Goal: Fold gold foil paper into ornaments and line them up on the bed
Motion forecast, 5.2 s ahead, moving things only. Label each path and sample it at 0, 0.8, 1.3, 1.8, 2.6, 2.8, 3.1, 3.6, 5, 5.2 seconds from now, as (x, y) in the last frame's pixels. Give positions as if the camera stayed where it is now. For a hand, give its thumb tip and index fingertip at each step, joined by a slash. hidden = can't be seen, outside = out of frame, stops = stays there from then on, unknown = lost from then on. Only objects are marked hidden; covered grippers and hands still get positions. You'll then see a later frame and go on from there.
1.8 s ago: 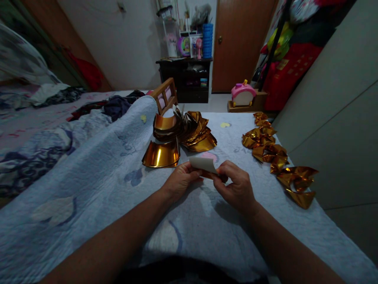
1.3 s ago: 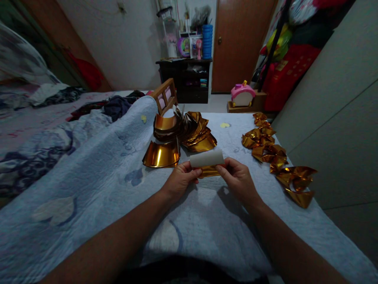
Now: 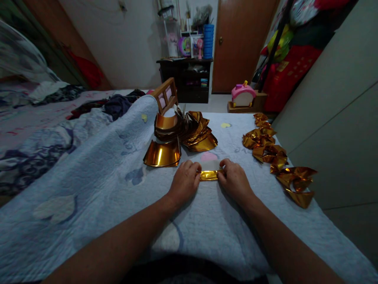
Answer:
left hand: (199, 174)/(202, 172) (203, 176)/(206, 174) (201, 175)/(203, 173) (201, 178)/(205, 174) (203, 186)/(205, 185) (202, 187)/(206, 183) (201, 188)/(205, 185) (201, 188)/(205, 185) (195, 192)/(197, 192) (198, 183)/(200, 183)
right hand: (221, 172)/(219, 167) (212, 173)/(213, 173) (205, 175)/(213, 173) (204, 176)/(213, 172) (212, 174)/(215, 169) (210, 175)/(215, 168) (215, 176)/(219, 163) (225, 173)/(226, 163) (225, 175)/(219, 168) (223, 179)/(219, 173)

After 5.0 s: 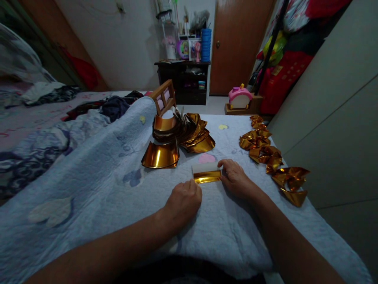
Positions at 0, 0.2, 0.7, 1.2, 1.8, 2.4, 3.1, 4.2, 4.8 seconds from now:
left hand: (193, 192)/(195, 193) (196, 184)/(199, 184) (201, 178)/(201, 177) (198, 173)/(203, 171) (198, 170)/(203, 170) (203, 179)/(208, 176) (210, 186)/(211, 187) (206, 178)/(205, 182) (205, 179)/(203, 183)
right hand: (223, 176)/(217, 169) (221, 180)/(216, 173) (216, 175)/(214, 172) (221, 170)/(217, 171) (221, 168)/(216, 169) (214, 178)/(212, 179) (212, 186)/(212, 187) (212, 179)/(215, 185) (213, 180)/(215, 184)

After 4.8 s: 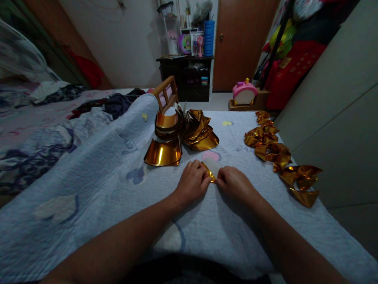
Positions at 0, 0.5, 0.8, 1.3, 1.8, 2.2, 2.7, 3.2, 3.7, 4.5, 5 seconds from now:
gold foil paper sheet with white backing: (211, 174) (211, 174) (210, 174) (211, 174) (211, 174) (212, 172) (213, 168) (213, 162) (213, 169) (212, 179) (213, 181)
left hand: (209, 177)/(207, 181) (209, 178)/(208, 177) (209, 178)/(208, 177) (207, 178)/(208, 177) (206, 178)/(209, 178) (205, 178)/(206, 166) (209, 179)/(210, 155) (210, 174)/(197, 146) (212, 175)/(214, 162) (210, 174)/(210, 166) (213, 177)/(208, 164)
right hand: (216, 178)/(219, 182) (215, 177)/(214, 179) (212, 177)/(214, 178) (212, 176)/(217, 171) (217, 179)/(213, 165) (223, 179)/(217, 164) (215, 180)/(216, 155) (214, 174)/(212, 163) (215, 168)/(217, 157) (217, 168)/(216, 166) (217, 169)/(218, 162)

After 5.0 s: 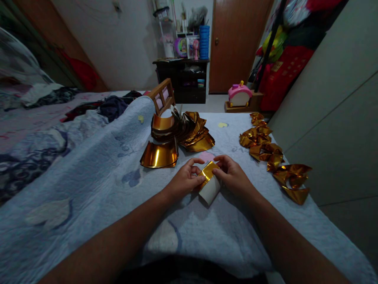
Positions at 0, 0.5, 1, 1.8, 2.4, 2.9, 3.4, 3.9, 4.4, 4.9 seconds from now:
gold foil paper sheet with white backing: (209, 181) (207, 166) (204, 162) (210, 166) (211, 171) (209, 176) (207, 175) stops
left hand: (209, 178)/(204, 165) (204, 167)/(197, 168) (209, 172)/(206, 170) (195, 175)/(205, 162) (207, 183)/(208, 190) (206, 189)/(210, 191) (204, 188)/(203, 190) (201, 189)/(201, 189) (204, 186)/(201, 190) (203, 185)/(200, 188)
right hand: (212, 169)/(214, 162) (205, 187)/(204, 178) (210, 174)/(209, 169) (219, 166)/(221, 158) (217, 167)/(216, 158) (215, 176)/(212, 177) (209, 190)/(209, 189) (209, 185)/(208, 189) (208, 184)/(209, 187) (209, 182)/(209, 186)

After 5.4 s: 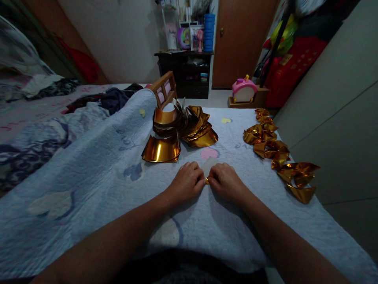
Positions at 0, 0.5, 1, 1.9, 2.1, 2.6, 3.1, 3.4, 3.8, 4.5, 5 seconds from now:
gold foil paper sheet with white backing: (207, 173) (207, 173) (207, 174) (210, 172) (211, 172) (212, 173) (208, 172) (207, 172) (206, 171) (208, 157) (209, 162)
left hand: (204, 180)/(202, 183) (205, 179)/(202, 182) (204, 181)/(209, 180) (206, 182)/(210, 179) (206, 183)/(210, 180) (206, 180)/(209, 179) (201, 173)/(203, 172) (202, 173)/(203, 161) (201, 174)/(204, 156) (203, 158)/(202, 152) (209, 165)/(204, 156)
right hand: (211, 178)/(211, 180) (210, 177)/(211, 180) (211, 176)/(211, 175) (214, 178)/(212, 165) (216, 179)/(215, 167) (223, 170)/(217, 169) (218, 175)/(217, 175) (217, 176)/(216, 177) (216, 180)/(214, 181) (216, 170)/(218, 171) (210, 176)/(210, 161)

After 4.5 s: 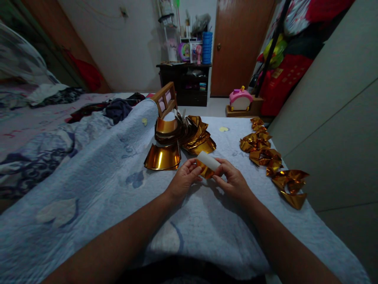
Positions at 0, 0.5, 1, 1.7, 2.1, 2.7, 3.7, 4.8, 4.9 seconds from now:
gold foil paper sheet with white backing: (207, 165) (208, 170) (209, 168) (211, 168) (208, 173) (203, 179) stops
left hand: (202, 166)/(201, 160) (208, 172)/(203, 164) (197, 165)/(198, 164) (207, 177)/(208, 166) (204, 177)/(207, 165) (200, 178)/(206, 167) (200, 181)/(209, 174) (202, 187)/(210, 176) (201, 188)/(210, 176)
right hand: (215, 177)/(217, 178) (209, 183)/(208, 169) (209, 180)/(207, 172) (206, 179)/(206, 166) (211, 180)/(212, 159) (211, 188)/(204, 185) (206, 189)/(202, 192) (204, 185)/(205, 186) (204, 184)/(205, 186)

